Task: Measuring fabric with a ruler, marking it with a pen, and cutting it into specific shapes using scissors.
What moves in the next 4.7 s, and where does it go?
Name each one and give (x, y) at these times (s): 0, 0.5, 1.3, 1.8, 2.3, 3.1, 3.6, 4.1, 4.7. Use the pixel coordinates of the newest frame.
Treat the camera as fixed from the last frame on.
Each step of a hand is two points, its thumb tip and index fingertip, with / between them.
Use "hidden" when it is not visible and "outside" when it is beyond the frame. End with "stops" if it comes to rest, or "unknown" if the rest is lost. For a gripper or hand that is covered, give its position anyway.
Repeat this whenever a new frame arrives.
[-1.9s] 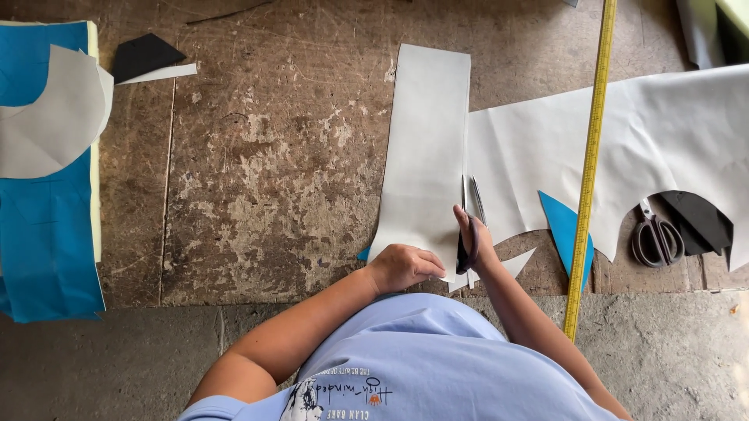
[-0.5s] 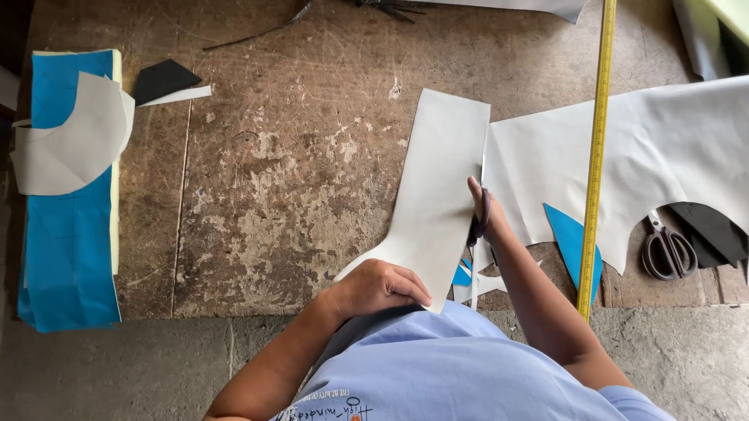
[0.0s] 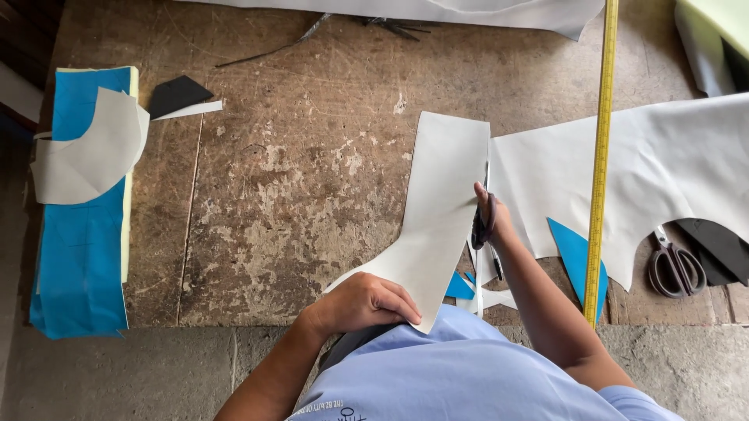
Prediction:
curved white and blue fabric strip: (433, 225) (427, 229) (418, 254) (322, 141) (246, 53) stops
large white fabric sheet with blue reverse: (626, 175) (626, 175) (626, 175) (626, 175) (626, 175) (617, 195) (632, 185) (570, 150) (471, 94)
dark-handled scissors: (485, 208) (488, 202) (499, 203) (464, 259) (452, 258) stops
long yellow ruler: (602, 152) (602, 152) (602, 152) (602, 152) (602, 152) (597, 132) (592, 135) (679, 152) (661, 173)
black and silver pen: (497, 264) (497, 264) (497, 264) (497, 264) (505, 232) (614, 286) (612, 289) (655, 270) (632, 310)
left hand: (409, 321)/(419, 326) (397, 327)/(405, 329) (355, 353)/(365, 354) unknown
right hand: (475, 182)/(477, 207) (482, 178)/(480, 190) (494, 176)/(488, 195) (457, 270)/(459, 248) (489, 245)/(485, 237) (559, 276)/(579, 272) (562, 285)/(583, 277) (613, 271)/(633, 266) (528, 276)/(554, 233)

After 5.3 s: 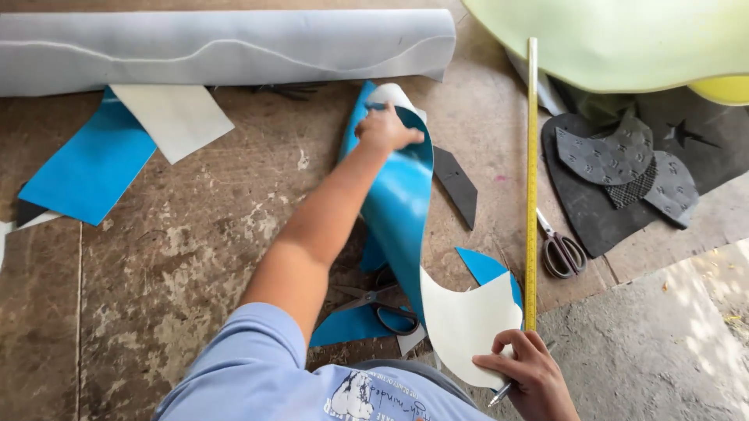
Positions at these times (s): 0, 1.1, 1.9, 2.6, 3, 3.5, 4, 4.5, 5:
large white fabric sheet with blue reverse: (407, 216) (290, 160) (278, 236) (312, 217) (338, 213) stops
dark-handled scissors: (384, 299) (384, 299) (384, 299) (384, 299) (384, 299) (384, 299) (379, 295) (373, 292) (412, 281)
black and silver pen: (503, 392) hidden (491, 212) (471, 166) (477, 160) (536, 118) (466, 231) (463, 235) (506, 213)
black trapezoid foam piece: (456, 185) (456, 185) (456, 185) (456, 185) (443, 150) (511, 130) (520, 149) stops
left hand: (426, 136)/(387, 100) (183, 181)/(177, 177) (231, 325)/(208, 323) (290, 316)/(276, 309) (364, 296)/(349, 289) (383, 299)/(385, 278) (331, 283)/(334, 280) (305, 303)/(291, 295) (325, 297)/(319, 288)
right hand: (498, 359)/(476, 360) (477, 268)/(452, 266) (467, 209)/(483, 199) (448, 183)/(462, 186) (429, 185)/(454, 170) (509, 131)/(523, 131) (401, 319)/(385, 283) (394, 315)/(385, 286) (435, 301)/(423, 276)

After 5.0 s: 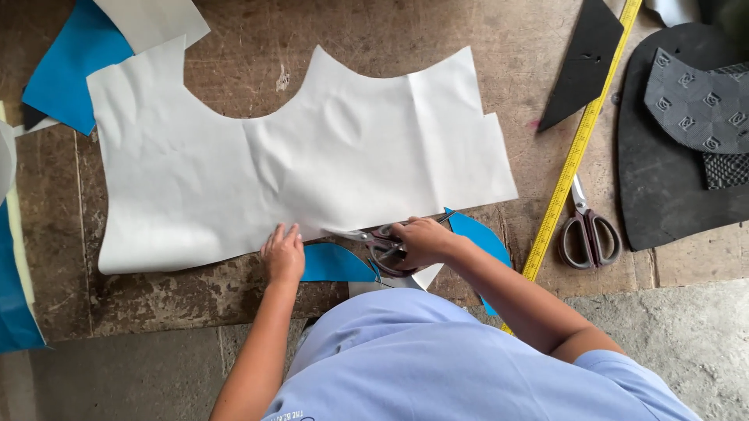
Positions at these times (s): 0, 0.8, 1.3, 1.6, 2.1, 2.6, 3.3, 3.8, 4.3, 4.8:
large white fabric sheet with blue reverse: (293, 170) (293, 170) (278, 172) (284, 165) (253, 180) stops
dark-handled scissors: (377, 243) (531, 140) stops
long yellow ruler: (576, 152) (578, 145) (546, 158) (390, 215) (405, 230) (465, 197) (452, 197) (463, 227) (454, 221) (432, 220)
black and silver pen: (427, 222) (596, 165) (522, 200) (466, 225) (450, 233) (520, 255) (502, 202) (514, 221) stops
blue half-moon fabric scrap: (330, 264) (330, 264) (330, 264) (330, 264) (330, 264) (356, 280) (385, 291) stops
left hand: (298, 237)/(295, 225) (291, 239)/(294, 227) (134, 257)/(108, 253) (117, 243)/(91, 232) (172, 242)/(162, 228) (326, 294)/(331, 279) (270, 266)/(263, 246) (280, 260)/(269, 240) (257, 241)/(262, 226) (272, 252)/(264, 232)
right hand: (398, 268)/(396, 237) (563, 149)/(598, 156) (539, 186)/(546, 172) (439, 234)/(434, 216) (424, 240)/(415, 224) (479, 244)/(507, 229) (473, 202)/(470, 191) (488, 225)/(486, 207) stops

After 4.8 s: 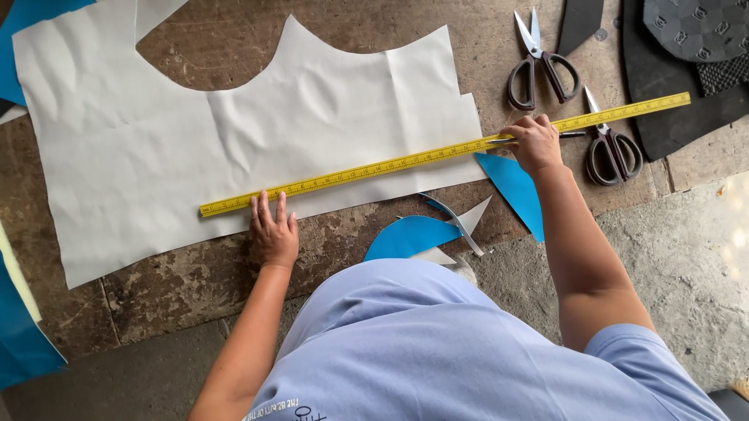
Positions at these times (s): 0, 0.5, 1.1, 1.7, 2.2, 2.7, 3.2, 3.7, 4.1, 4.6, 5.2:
long yellow ruler: (454, 151) (450, 151) (424, 157) (379, 164) (398, 160) (397, 160) (468, 192) (475, 211) (470, 216) (471, 227) (471, 232)
black and silver pen: (535, 138) (535, 137) (506, 117) (239, 147) (199, 178) (418, 148) (482, 200) (517, 311) (510, 314) (509, 331) (508, 337)
left hand: (292, 212)/(282, 190) (293, 213)/(283, 191) (293, 214)/(281, 191) (293, 208)/(280, 186) (297, 210)/(290, 192) (296, 210)/(282, 187) (330, 175)/(316, 152) (458, 163)/(463, 137) (453, 162)/(454, 132) (454, 165)/(456, 137) (455, 171)/(455, 142)
right hand: (507, 148)/(501, 132) (508, 145)/(500, 131) (495, 131)/(500, 105) (243, 138)/(238, 143) (189, 196)/(196, 197) (409, 160)/(402, 138) (461, 202)/(476, 194) (498, 293)/(512, 308) (486, 299)/(503, 311) (487, 315)/(505, 327) (489, 320)/(504, 330)

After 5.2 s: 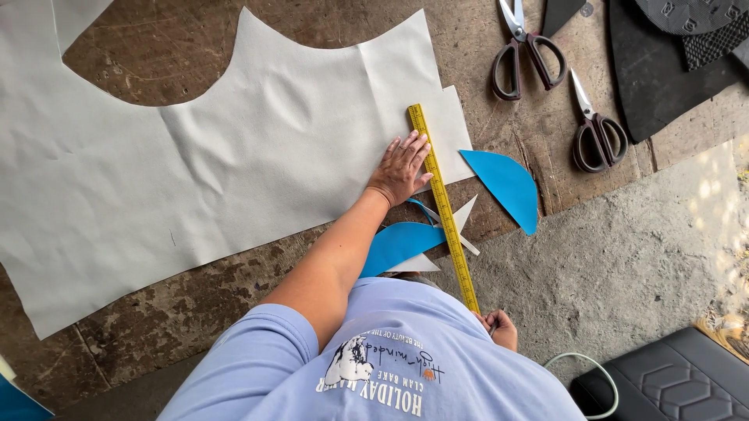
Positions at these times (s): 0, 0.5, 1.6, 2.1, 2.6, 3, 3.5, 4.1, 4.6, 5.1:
long yellow ruler: (452, 232) (449, 227) (449, 223) (180, 105) (254, 243) (282, 296) (285, 293) (283, 291) (277, 288) (193, 288)
black and silver pen: (493, 329) (515, 194) (490, 315) (411, 257) (415, 233) (383, 227) (358, 223) (280, 144) (249, 128) (379, 198)
left hand: (432, 175)/(429, 143) (434, 174)/(430, 143) (425, 161)/(430, 138) (301, 213)/(322, 213) unknown
right hand: (474, 313)/(489, 322) (490, 171)/(496, 171) (469, 297)/(481, 295) (384, 250)/(395, 234) (390, 218)/(377, 201) (352, 222)/(348, 210) (327, 223)/(323, 209) (264, 167)/(263, 164) (239, 144)/(246, 143) (365, 209)/(361, 196)

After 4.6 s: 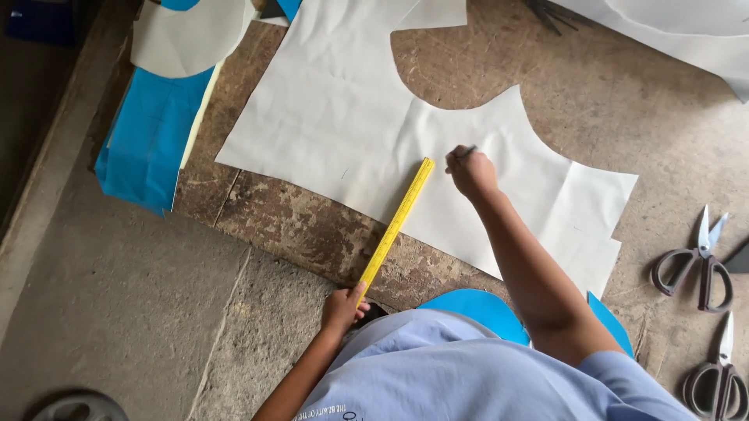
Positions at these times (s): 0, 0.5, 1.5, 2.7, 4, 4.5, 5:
long yellow ruler: (372, 271) (354, 220) (522, 236) (441, 200) (456, 207) stops
black and silver pen: (463, 157) (529, 275) (646, 295) (561, 268) (612, 279) (605, 281) (611, 279)
left hand: (365, 282)/(365, 303) (488, 262)/(464, 254) (423, 184)/(386, 153) (410, 181)/(381, 153) (402, 190)/(373, 165) (399, 186)/(370, 163) (406, 184)/(378, 160)
right hand: (449, 161)/(449, 163) (509, 274)/(519, 263) (645, 299)/(636, 281) (551, 261)/(550, 252) (595, 275)/(604, 262) (587, 277)/(598, 266) (592, 276)/(604, 266)

